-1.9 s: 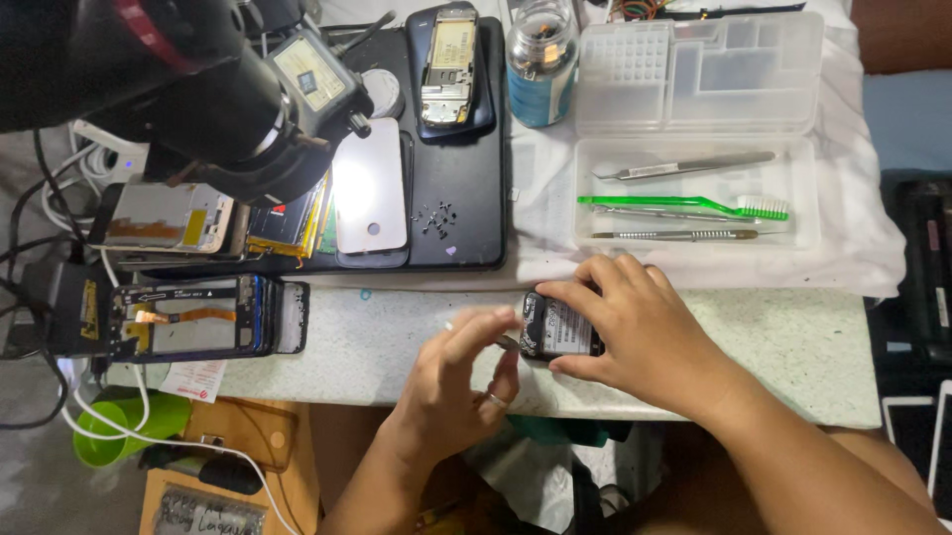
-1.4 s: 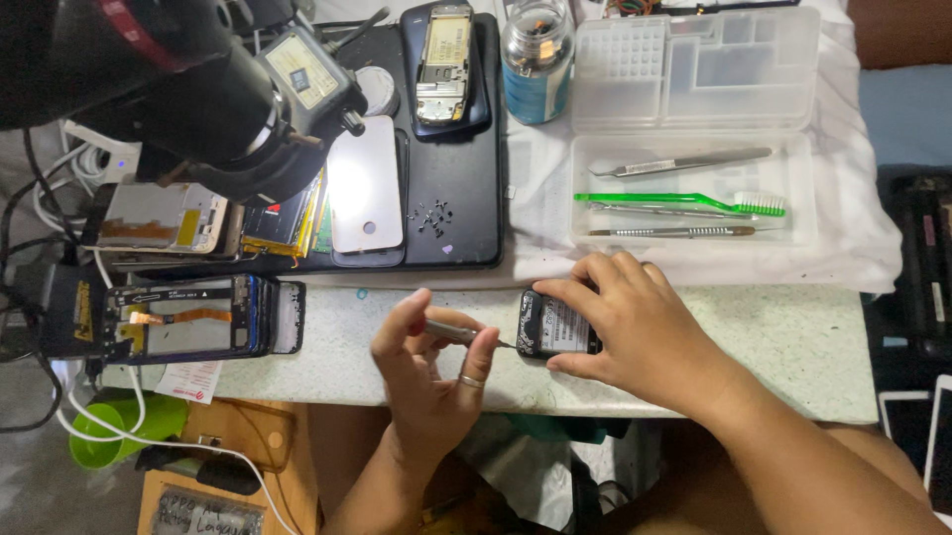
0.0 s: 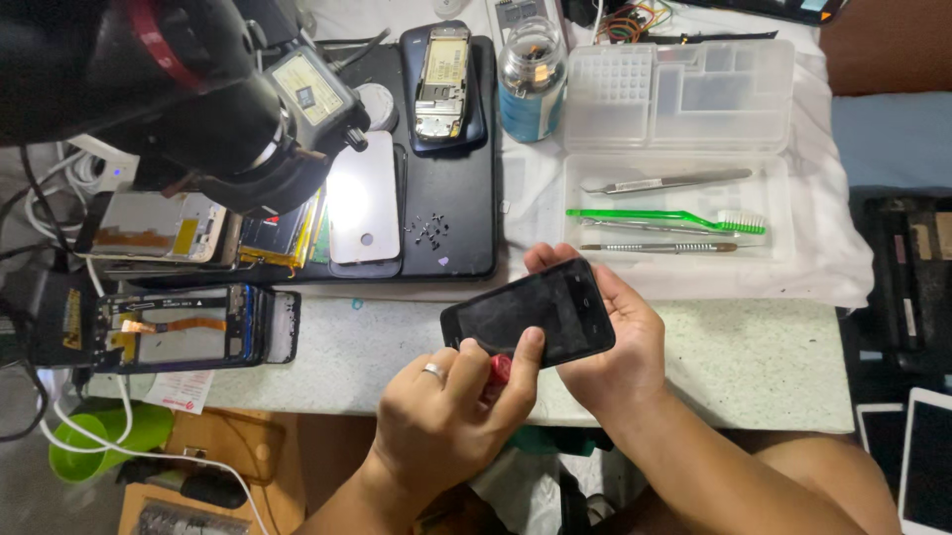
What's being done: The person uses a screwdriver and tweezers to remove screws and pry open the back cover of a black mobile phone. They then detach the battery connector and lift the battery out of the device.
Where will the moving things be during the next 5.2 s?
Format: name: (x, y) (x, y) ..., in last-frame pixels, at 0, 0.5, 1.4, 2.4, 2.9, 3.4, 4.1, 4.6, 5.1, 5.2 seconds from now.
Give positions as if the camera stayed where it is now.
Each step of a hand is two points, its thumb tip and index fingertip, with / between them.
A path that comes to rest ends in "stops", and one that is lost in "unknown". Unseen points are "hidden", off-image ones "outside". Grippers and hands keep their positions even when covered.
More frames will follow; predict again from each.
black mobile phone: (528, 318) (529, 325) (520, 322) (561, 345) (567, 327) stops
red-capped precision screwdriver: (498, 372) (489, 383) (463, 368) (470, 349) (399, 341) (471, 351) (490, 343) (515, 322) stops
left hand: (507, 358)/(540, 329) (515, 381)/(546, 341) (507, 359)/(506, 324) (505, 349)/(501, 316) (422, 335)/(405, 320) (487, 353)/(459, 341) (528, 330)/(499, 313) (533, 335)/(525, 298) (527, 333)/(510, 304) (524, 335)/(504, 305)
right hand: (603, 271)/(565, 252) (608, 265)/(564, 250) (571, 284)/(572, 260) (553, 306)/(536, 280) (540, 378)/(544, 270) (552, 370)/(541, 268) stops

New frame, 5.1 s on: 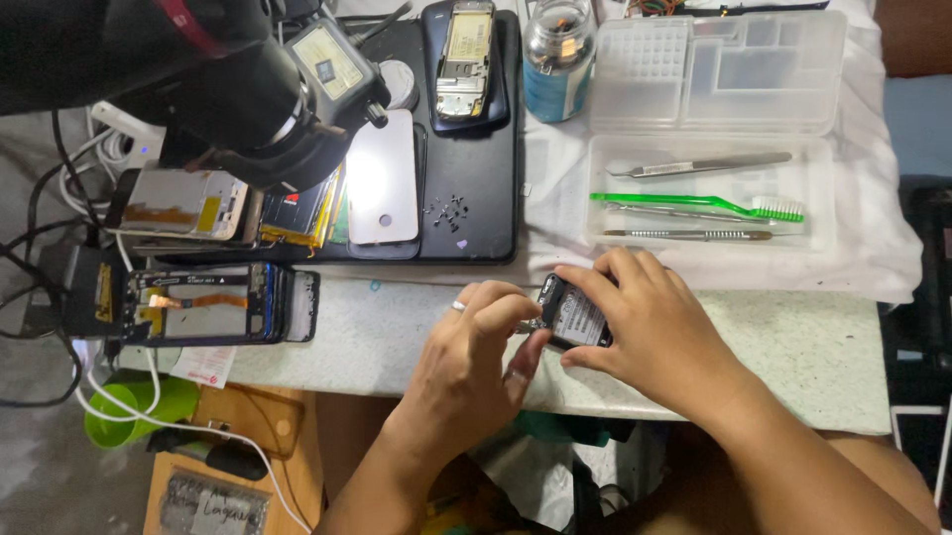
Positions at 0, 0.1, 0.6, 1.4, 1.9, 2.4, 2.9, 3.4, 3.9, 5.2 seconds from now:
black mobile phone: (585, 321) (582, 320) (571, 317) (559, 358) (541, 331) (560, 334) (508, 289) (542, 306) (567, 329) (571, 321)
red-capped precision screwdriver: (525, 324) (521, 327) (419, 326) (470, 457) (460, 431) (497, 415) (430, 353) (500, 379) (416, 337) (492, 358)
left hand: (537, 333)/(519, 304) (534, 334)/(514, 304) (460, 328)/(425, 285) (487, 406)/(501, 370) (490, 386)/(496, 345) (501, 381)/(508, 341) (499, 339)/(484, 337) (541, 377)/(536, 397) (403, 311)/(450, 343) (508, 353)/(505, 341)
right hand: (564, 367)/(556, 263) (565, 368)/(554, 266) (551, 357)/(555, 266) (648, 241)/(556, 252) (627, 256)/(569, 248) (624, 260)/(568, 253) (611, 260)/(571, 252) (559, 302)/(550, 255) (590, 299)/(581, 273) (597, 380)/(611, 291)

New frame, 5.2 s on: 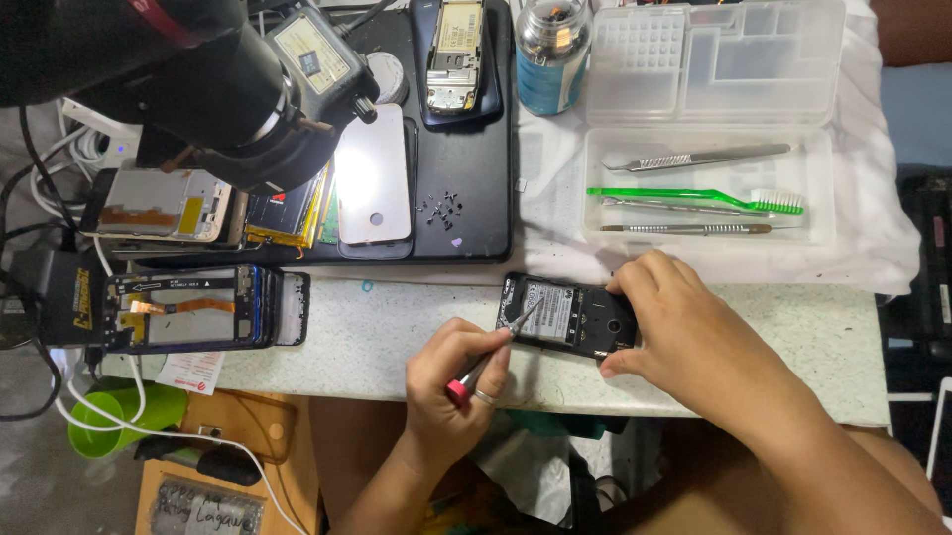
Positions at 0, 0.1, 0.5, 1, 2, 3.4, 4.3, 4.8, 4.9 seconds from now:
black mobile phone: (570, 315) (568, 318) (569, 321) (569, 320) (561, 323) (592, 348) (594, 345) (580, 348) (578, 348)
red-capped precision screwdriver: (489, 354) (500, 359) (534, 356) (532, 357) (524, 354) (551, 252) (694, 166) (652, 162) (652, 162)
flat metal pry tool: (692, 208) (692, 208) (692, 208) (692, 208) (692, 208) (692, 208) (586, 238) (520, 258) (498, 251)
left hand: (505, 348)/(502, 336) (516, 355)/(513, 340) (538, 369)/(540, 346) (538, 367)/(537, 346) (534, 376)/(538, 352) (563, 259)/(555, 240) (683, 197)/(666, 197) (523, 276)/(520, 257) (503, 295)/(498, 269)
right hand: (596, 375)/(611, 284) (603, 375)/(608, 286) (602, 379)/(607, 289) (606, 377)/(609, 291) (556, 290)/(571, 293) (570, 317)/(580, 312) (570, 324)/(578, 314) stops

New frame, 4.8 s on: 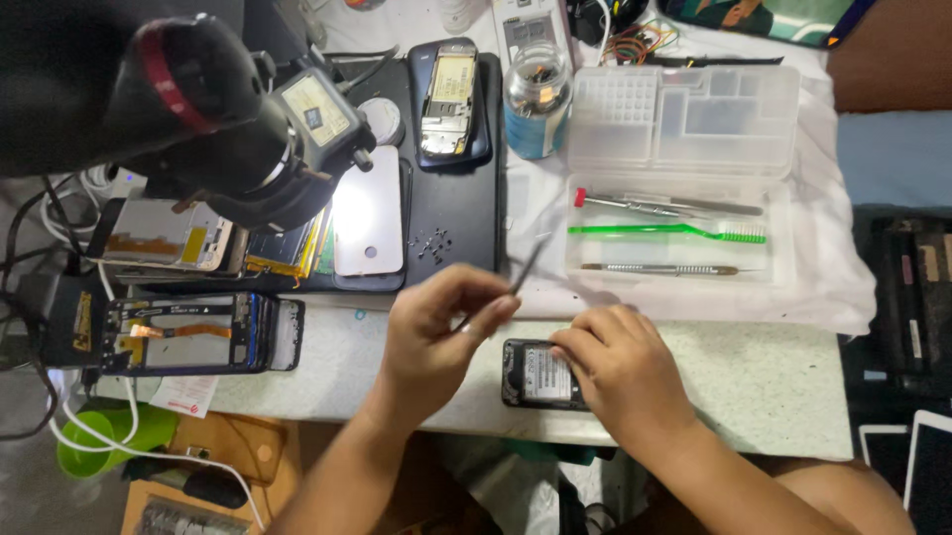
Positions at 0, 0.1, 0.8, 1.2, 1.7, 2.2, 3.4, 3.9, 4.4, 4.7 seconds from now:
black mobile phone: (565, 374) (563, 375) (558, 371) (555, 375) (556, 374) (549, 380) (550, 388) (552, 393) (548, 386) (545, 385)
flat metal pry tool: (509, 290) (490, 282) (445, 361) (448, 350) (460, 344) (474, 308) (471, 317) (502, 323) (457, 316) (451, 319)
left hand: (512, 306)/(509, 288) (493, 323)/(490, 298) (485, 367)/(461, 353) (497, 358)/(473, 343) (509, 352)/(486, 339) (509, 334)/(492, 317) (496, 334)/(481, 318) (510, 360)/(502, 343) (486, 337)/(471, 319) (481, 341)/(466, 322)
right hand: (556, 356)/(560, 339) (555, 358)/(560, 342) (565, 343)/(566, 338) (566, 359)/(560, 347) (568, 362)/(555, 353) (564, 367)/(551, 358) (546, 370)/(538, 359) stops

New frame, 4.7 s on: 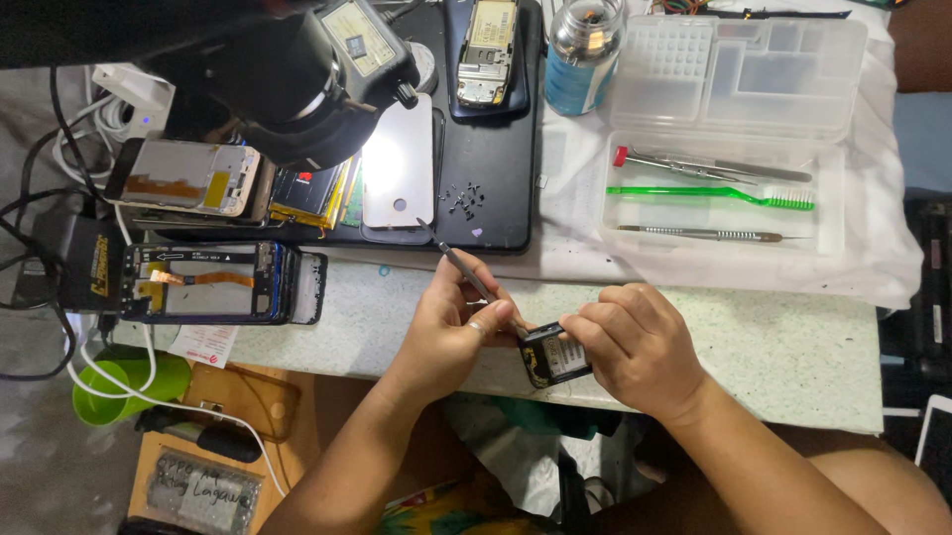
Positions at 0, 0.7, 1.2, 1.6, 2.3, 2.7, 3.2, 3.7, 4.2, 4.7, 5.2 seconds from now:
black mobile phone: (576, 349) (579, 330) (582, 320) (596, 315) (599, 311) (598, 304) (600, 305) (599, 304) (603, 298) (608, 303) (615, 296)
flat metal pry tool: (476, 281) (458, 298) (445, 301) (512, 266) (497, 272) (521, 238) (500, 234) (505, 300) (490, 287) (474, 325) (508, 388)
left hand: (508, 304)/(491, 284) (498, 314)/(483, 297) (511, 306)/(488, 293) (566, 278)/(541, 265) (560, 289)/(529, 274) (574, 270)/(545, 254) (549, 265)/(523, 243) (558, 304)/(532, 296) (546, 301)/(518, 284) (555, 320)/(525, 309) (575, 341)/(553, 336)
right hand: (580, 330)/(567, 317) (574, 309)/(578, 300) (588, 286)/(597, 280) (548, 348)/(596, 265) (549, 337)/(602, 279) (552, 337)/(592, 285) (553, 335)/(596, 290) (554, 339)/(596, 287) (558, 333)/(608, 279) (575, 324)/(619, 271) (585, 314)/(630, 267)

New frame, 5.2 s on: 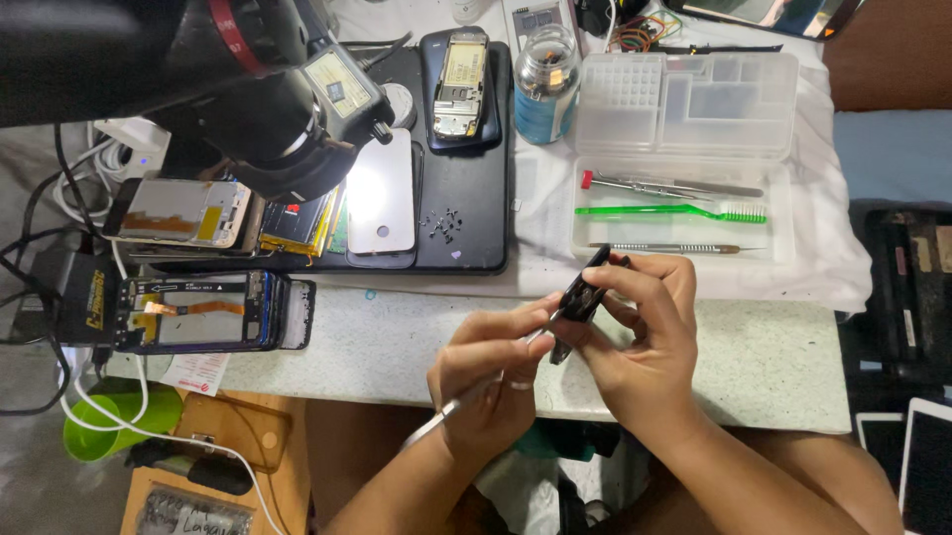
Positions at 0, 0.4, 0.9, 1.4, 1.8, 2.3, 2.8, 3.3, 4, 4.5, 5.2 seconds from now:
black mobile phone: (580, 303) (571, 317) (564, 330) (579, 300) (565, 333) (567, 333) (568, 338) (566, 343) stops
flat metal pry tool: (480, 386) (477, 325) (472, 292) (581, 386) (505, 309) (486, 346) (481, 306) (473, 302) (503, 344) (506, 335) (481, 324)
left hand: (541, 342)/(519, 338) (544, 312)/(518, 301) (546, 289)/(521, 283) (577, 323)/(579, 321) (566, 299)/(548, 299) (551, 323)/(531, 322) (539, 313)/(518, 301) (532, 303)/(512, 293) (564, 329)/(546, 331) (564, 333)/(547, 332) (544, 325)/(524, 316)
right hand: (556, 322)/(590, 276) (562, 322)/(598, 267) (558, 337)/(589, 270) (566, 326)/(596, 271) (588, 293)/(594, 271) (589, 286)/(596, 267) (589, 292)/(593, 271) (583, 299)/(587, 276) (586, 295)/(586, 277) (582, 305)/(584, 282) (569, 310)/(581, 277)

